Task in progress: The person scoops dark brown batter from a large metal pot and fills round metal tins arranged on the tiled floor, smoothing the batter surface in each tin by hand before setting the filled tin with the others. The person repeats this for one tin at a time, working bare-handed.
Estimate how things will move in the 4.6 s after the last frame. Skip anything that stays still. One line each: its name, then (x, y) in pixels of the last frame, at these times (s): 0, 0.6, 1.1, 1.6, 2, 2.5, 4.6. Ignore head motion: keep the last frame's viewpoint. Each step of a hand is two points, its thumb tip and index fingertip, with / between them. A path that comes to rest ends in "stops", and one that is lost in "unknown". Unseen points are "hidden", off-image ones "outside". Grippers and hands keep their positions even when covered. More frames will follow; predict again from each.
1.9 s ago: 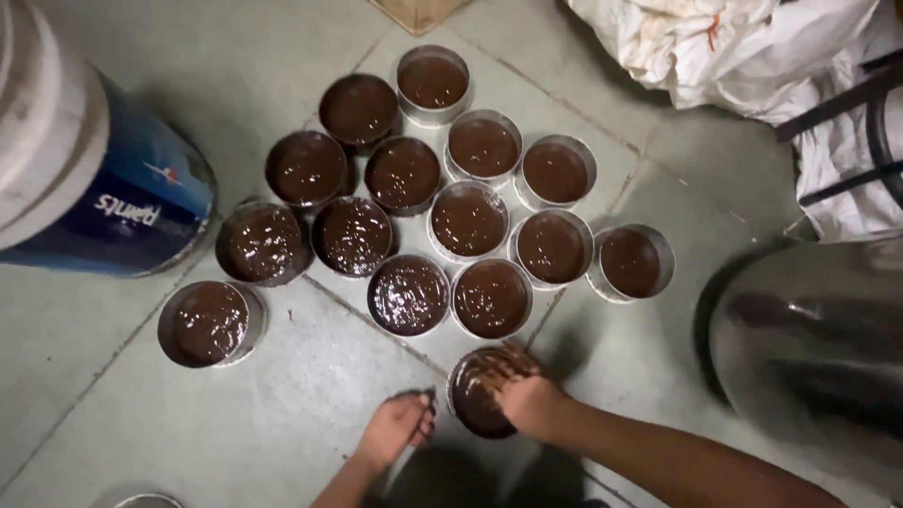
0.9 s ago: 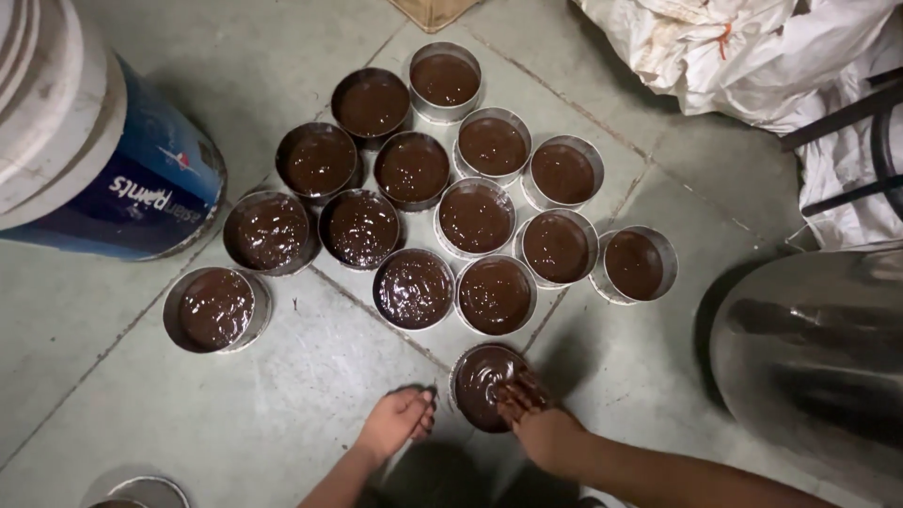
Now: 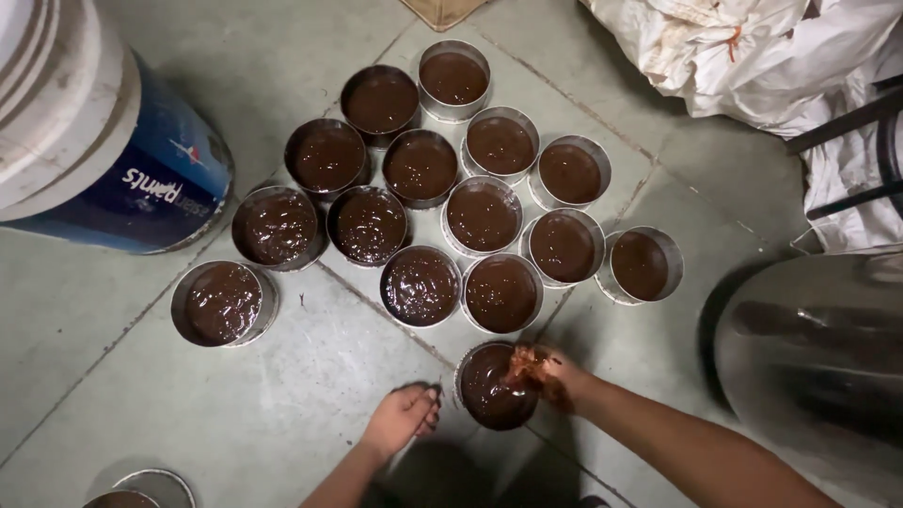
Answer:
left hand: (433, 393)/(434, 409) (434, 396)/(436, 412) (435, 395)/(437, 413) (433, 393)/(436, 411) (430, 391)/(434, 408) (430, 389)/(434, 406) (222, 360)/(202, 333)
right hand: (529, 352)/(514, 353) (523, 393)/(513, 383) (515, 397)/(510, 391) (555, 420)/(511, 397) (573, 415)/(526, 410) (524, 360)/(513, 366) unknown

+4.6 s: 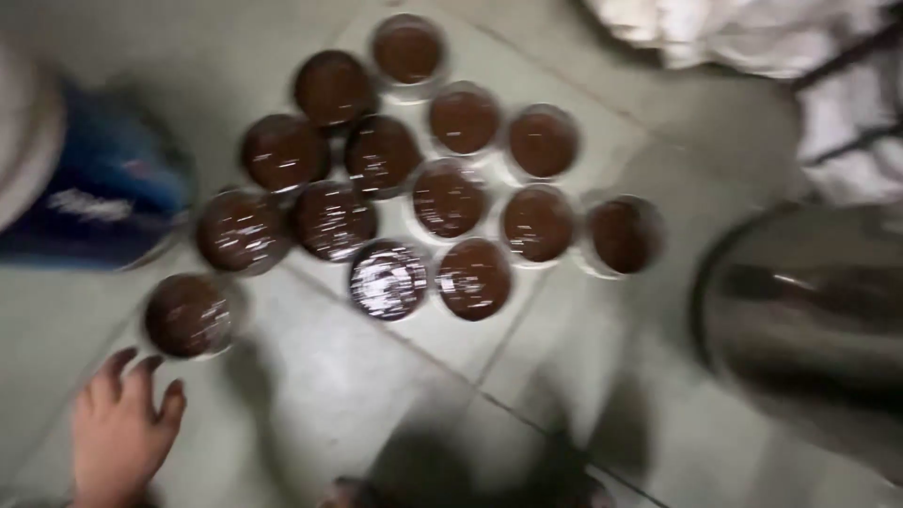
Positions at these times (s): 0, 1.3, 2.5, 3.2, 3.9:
small round metal tin of batter: (622, 236) (622, 236) (622, 236) (622, 236) (581, 254)
large steel pot with tap: (818, 332) outside outside outside outside
left hand: (171, 395)/(146, 371) (563, 312)/(553, 309) (761, 401)/(737, 381) (804, 392)/(785, 363) (556, 264)/(543, 276)

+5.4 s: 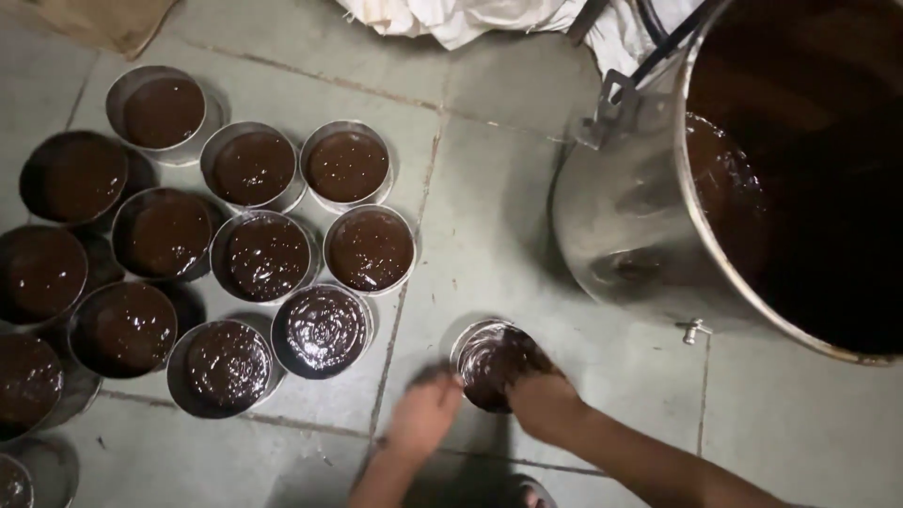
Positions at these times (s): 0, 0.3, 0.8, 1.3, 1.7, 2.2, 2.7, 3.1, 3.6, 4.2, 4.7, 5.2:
small round metal tin of batter: (495, 365) (500, 365) (505, 364) (503, 361) (510, 362) (508, 368) (511, 363) (521, 361) (517, 365) (526, 362) stops
left hand: (468, 387)/(460, 391) (465, 363)/(451, 366) (460, 368)/(450, 372) (480, 413)/(481, 422) (469, 364)/(454, 368) (480, 396)/(474, 416) (483, 394)/(474, 405) (480, 356)/(463, 364) (492, 413)/(486, 428) (497, 401)/(494, 409) (464, 385)/(468, 398) (467, 386)/(471, 396)
right hand: (521, 395)/(496, 362) (522, 388)/(500, 356) (525, 400)/(500, 364) (509, 395)/(486, 365) (506, 396)/(484, 365) (518, 388)/(499, 353) (525, 398)/(502, 363) (527, 405)/(498, 369) (516, 395)/(498, 358) (530, 405)/(514, 374) (543, 396)/(537, 369) (554, 417)/(538, 386)

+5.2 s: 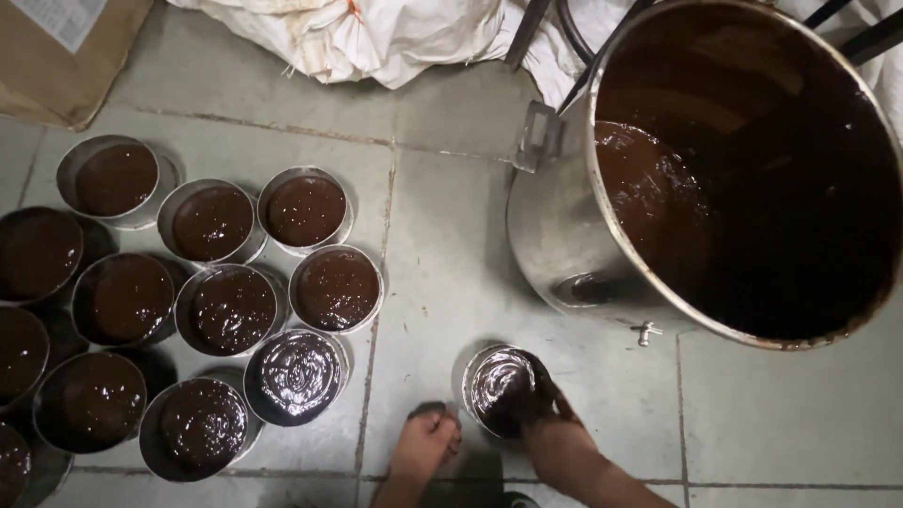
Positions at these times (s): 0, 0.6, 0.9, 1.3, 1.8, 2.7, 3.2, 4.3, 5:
right hand: (539, 445)/(521, 414) (518, 376)/(505, 378) (531, 390)/(533, 396) (539, 415)/(516, 394) (528, 412)/(522, 409) (612, 393)/(580, 391) (596, 353)/(599, 398) (801, 285)/(784, 279) (819, 202)/(775, 209)

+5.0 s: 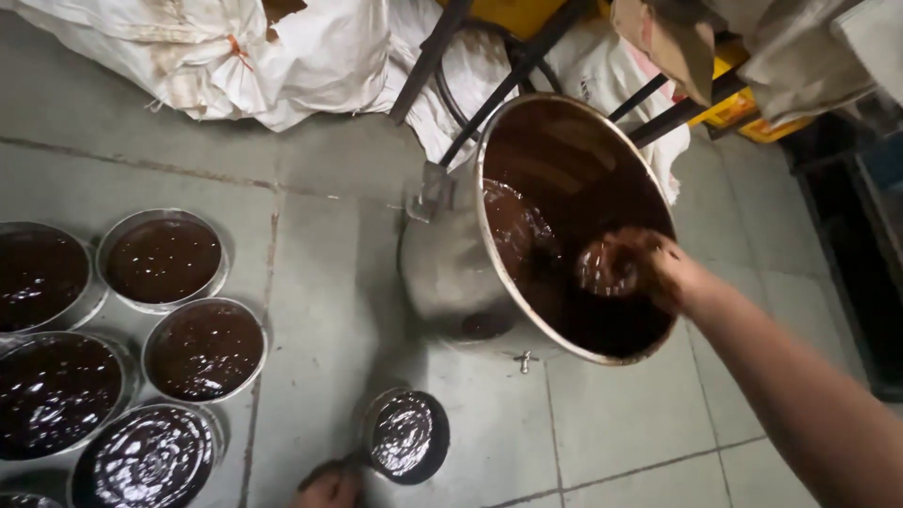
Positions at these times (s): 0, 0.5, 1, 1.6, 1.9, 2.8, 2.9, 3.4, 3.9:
right hand: (632, 244)/(606, 249) (594, 178)/(610, 172) (638, 266)/(645, 258) (645, 305)/(618, 319) (605, 392)/(577, 419) (423, 409)/(408, 424) (412, 411)/(399, 419) (389, 448)/(382, 432) (386, 463)/(390, 414)

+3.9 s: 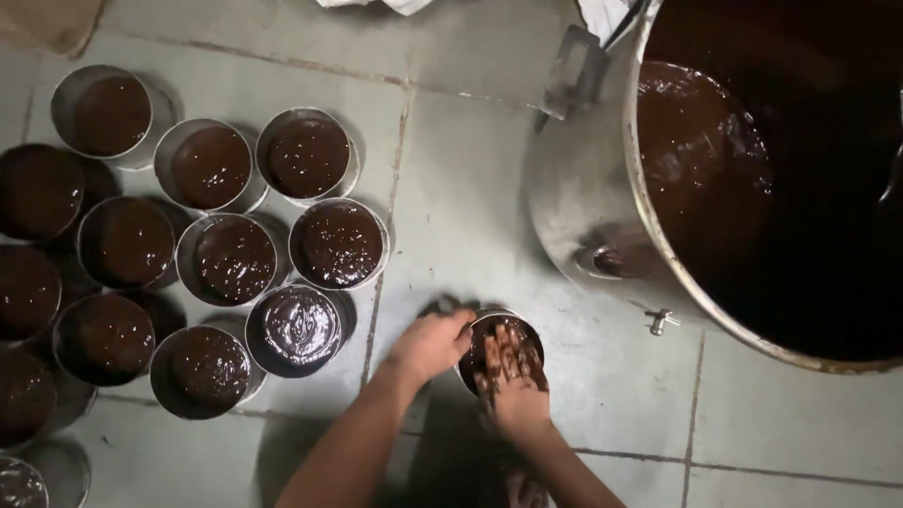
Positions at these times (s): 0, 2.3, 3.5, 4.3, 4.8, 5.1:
left hand: (467, 329)/(470, 313) (464, 325)/(481, 303) (468, 413)/(451, 370) (475, 394)/(474, 409) (473, 348)/(459, 354) (478, 406)/(481, 416)
right hand: (482, 382)/(489, 337) (582, 325)/(575, 337) (500, 367)/(498, 354) (504, 402)/(492, 364) (516, 384)/(506, 358) (494, 397)/(487, 356)

